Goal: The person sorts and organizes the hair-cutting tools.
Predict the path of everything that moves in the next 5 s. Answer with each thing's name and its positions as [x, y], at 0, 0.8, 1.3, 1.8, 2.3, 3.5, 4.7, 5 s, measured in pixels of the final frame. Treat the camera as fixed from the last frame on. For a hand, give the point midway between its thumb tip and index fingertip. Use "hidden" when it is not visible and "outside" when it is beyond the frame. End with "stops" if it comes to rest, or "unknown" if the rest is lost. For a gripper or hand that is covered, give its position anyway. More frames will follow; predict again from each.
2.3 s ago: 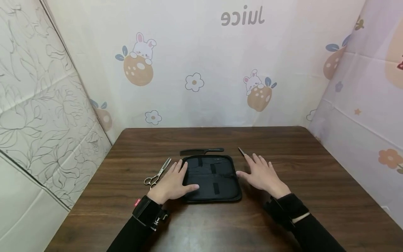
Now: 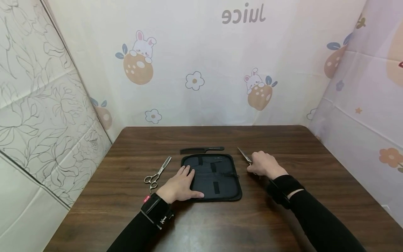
silver hair-cutting scissors: [249, 162] [243, 163] [235, 162] [228, 164] [225, 164] [213, 165] [207, 166] [204, 167]
right hand: [259, 170] [254, 170] [245, 167] [237, 169] [233, 169] [220, 171] [215, 172] [223, 166]

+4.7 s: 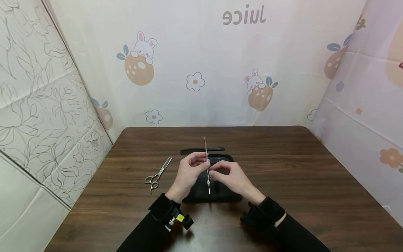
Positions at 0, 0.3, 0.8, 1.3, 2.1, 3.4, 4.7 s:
silver hair-cutting scissors: [208, 167] [205, 167] [202, 168] [200, 167] [191, 161] [185, 158] [183, 160]
left hand: [214, 160] [213, 162] [211, 163] [209, 164] [201, 161] [191, 158] [188, 161]
right hand: [216, 172] [224, 167] [225, 172] [225, 178] stops

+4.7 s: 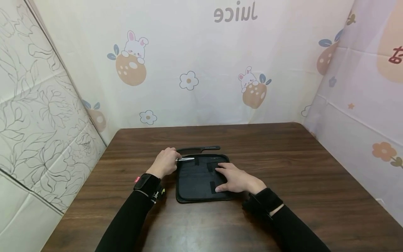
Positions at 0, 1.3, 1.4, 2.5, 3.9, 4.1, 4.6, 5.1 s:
silver hair-cutting scissors: [178, 160] [181, 163] [182, 162] [187, 163] [189, 159] stops
left hand: [183, 161] [186, 163] [187, 164] [192, 163] [194, 160] stops

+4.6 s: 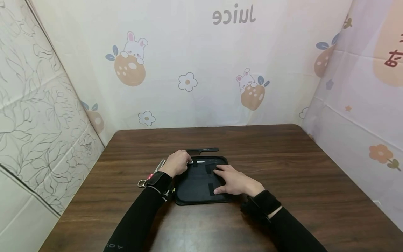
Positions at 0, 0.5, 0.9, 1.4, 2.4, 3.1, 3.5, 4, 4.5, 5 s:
left hand: [194, 163] [194, 163] [195, 163] [194, 162] [183, 163] [182, 163] [184, 162] [186, 163] stops

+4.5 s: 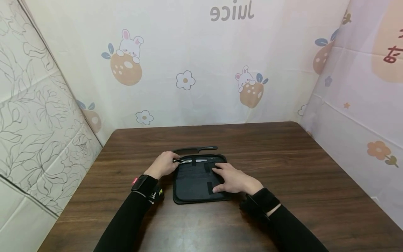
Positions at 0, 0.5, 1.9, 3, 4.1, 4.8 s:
left hand: [185, 161] [186, 161] [187, 161] [188, 161] [190, 161] [193, 161]

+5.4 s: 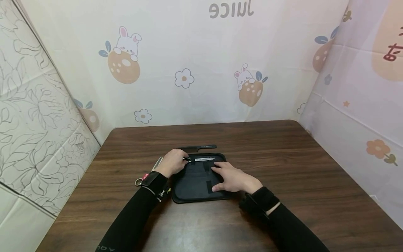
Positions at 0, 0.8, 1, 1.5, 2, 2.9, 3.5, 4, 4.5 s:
left hand: [193, 160] [195, 160] [193, 161] [192, 162] [194, 162] [191, 163] [169, 163] [159, 174] [154, 184]

